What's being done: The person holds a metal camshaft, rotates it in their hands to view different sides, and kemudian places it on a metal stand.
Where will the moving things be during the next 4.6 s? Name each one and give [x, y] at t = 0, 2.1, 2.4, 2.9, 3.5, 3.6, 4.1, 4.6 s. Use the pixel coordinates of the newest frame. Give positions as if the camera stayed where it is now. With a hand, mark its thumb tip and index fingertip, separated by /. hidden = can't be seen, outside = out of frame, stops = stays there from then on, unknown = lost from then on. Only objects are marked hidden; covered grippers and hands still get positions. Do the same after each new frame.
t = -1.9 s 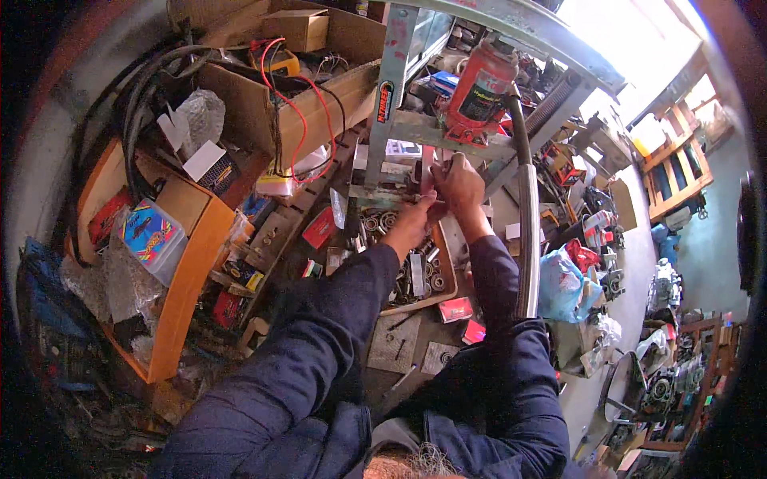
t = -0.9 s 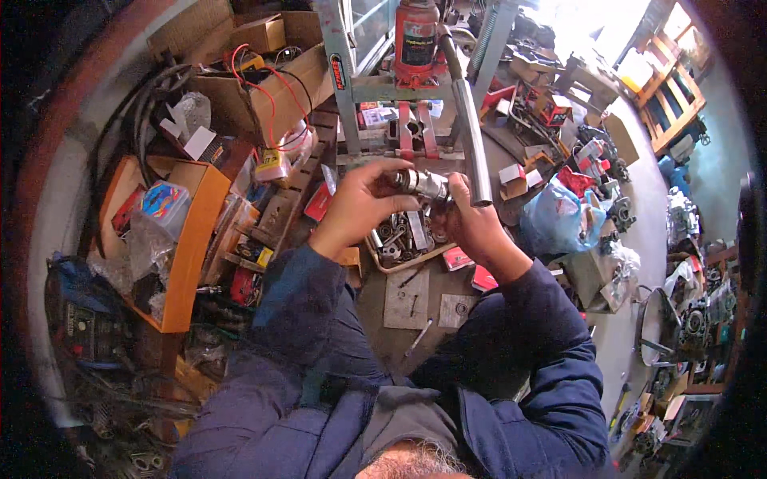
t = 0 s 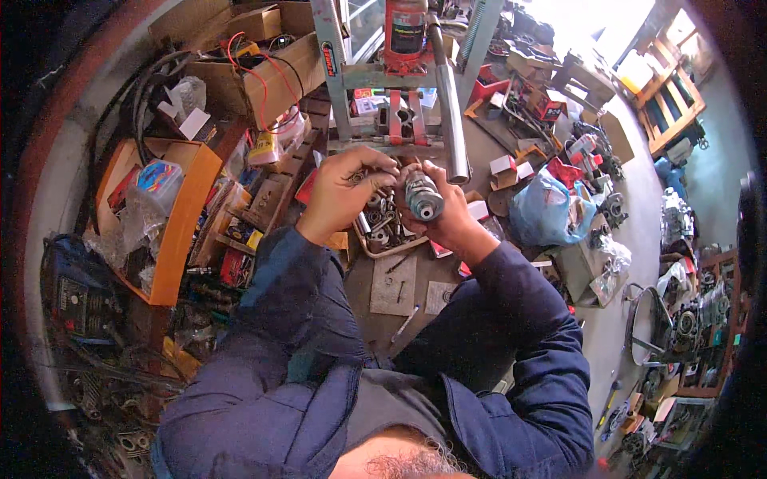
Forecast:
left hand: [388, 179]/[388, 167] outside outside unknown

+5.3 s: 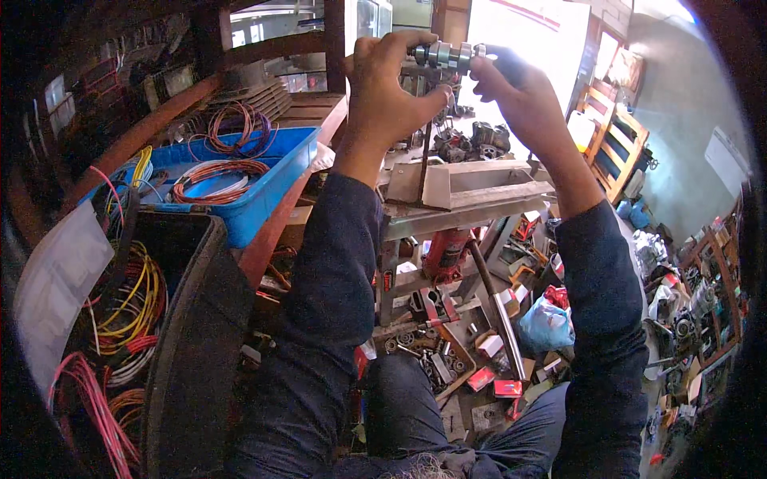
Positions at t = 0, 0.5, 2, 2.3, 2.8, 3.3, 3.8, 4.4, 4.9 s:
metal camshaft: [447, 56] [454, 56] [450, 58] [442, 56] [393, 50] [357, 39] [357, 41] [344, 48] [340, 46]
left hand: [442, 91]/[433, 41] [445, 91]/[435, 41] [434, 93]/[429, 40] [429, 91]/[425, 41] [388, 77]/[381, 35] [378, 75]/[344, 32] [380, 62]/[351, 32] [376, 70]/[348, 36] [371, 72]/[346, 36]
right hand: [474, 60]/[474, 57] [477, 64]/[481, 46] [470, 76]/[476, 50] [477, 139]/[484, 120] [485, 172]/[491, 145] [490, 172]/[493, 159] [493, 169]/[495, 163] stops

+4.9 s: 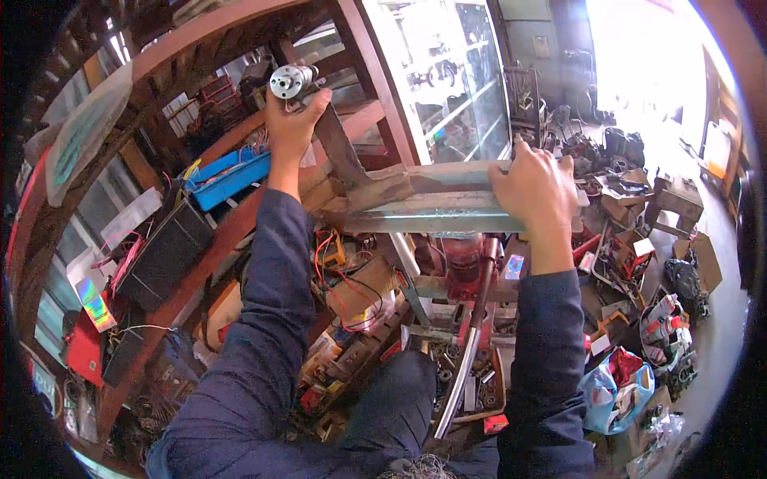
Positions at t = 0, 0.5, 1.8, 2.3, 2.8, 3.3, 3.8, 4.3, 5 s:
metal camshaft: [291, 81] [295, 85] [321, 79] [321, 80] [323, 77] [325, 78] [325, 78] [325, 78] [318, 79]
left hand: [326, 91]/[300, 70] [327, 92]/[301, 72] [339, 89]/[319, 64] stops

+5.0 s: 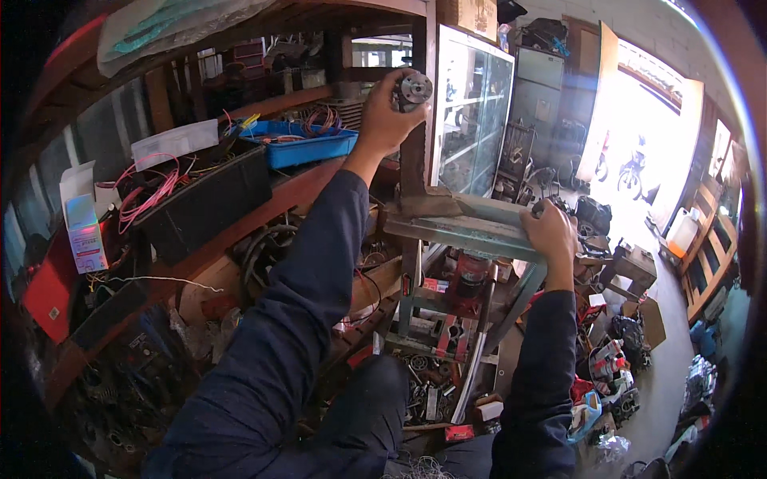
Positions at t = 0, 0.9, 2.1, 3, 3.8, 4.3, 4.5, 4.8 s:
right hand: [524, 214]/[542, 206] [526, 213]/[542, 211] [508, 424]/[521, 419] [489, 438]/[505, 432] stops

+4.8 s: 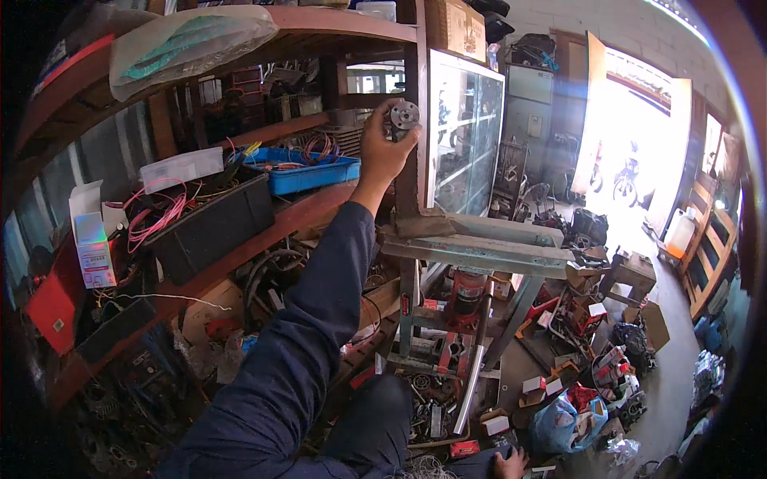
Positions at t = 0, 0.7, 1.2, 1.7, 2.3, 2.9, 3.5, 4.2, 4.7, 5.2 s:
metal camshaft: [403, 117] [405, 120] [401, 117] [402, 118] [404, 118] [399, 114] [382, 213] [397, 297] [386, 300] [370, 322]
left hand: [416, 130]/[400, 105] [416, 131]/[407, 106] [417, 132]/[400, 106] [417, 130]/[402, 106] [416, 131]/[403, 105] [422, 125]/[406, 103] [369, 221]/[398, 201] [364, 295]/[415, 277] [368, 311]/[387, 278] [359, 318]/[372, 300]

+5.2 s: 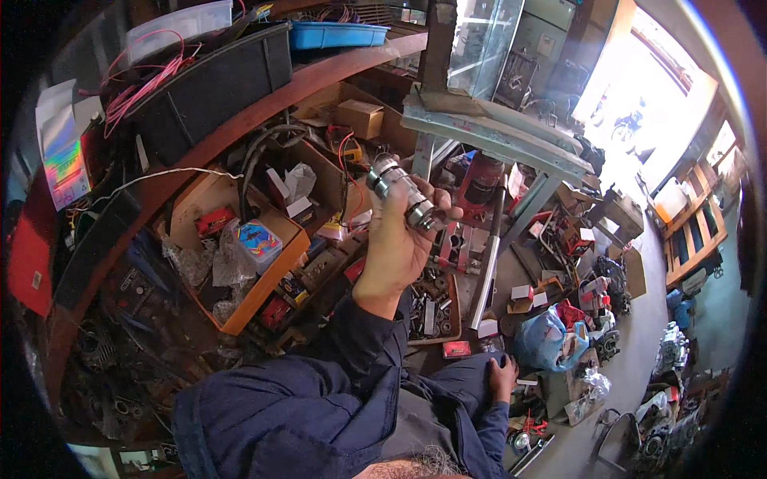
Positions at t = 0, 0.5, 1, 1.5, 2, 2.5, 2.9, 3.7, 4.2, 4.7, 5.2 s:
metal camshaft: [404, 194] [413, 195] [414, 199] [412, 205] [435, 219] [436, 234] [432, 242] [426, 244] [413, 241] [426, 227] [431, 228]
left hand: [393, 188]/[405, 169] [408, 198]/[421, 169] [439, 225]/[401, 158] [447, 227]/[414, 161] [466, 241]/[454, 190] [459, 249]/[455, 224] [455, 250]/[451, 231] [455, 250]/[445, 213] [453, 247]/[428, 180] [415, 238]/[432, 186] [397, 207]/[447, 198]

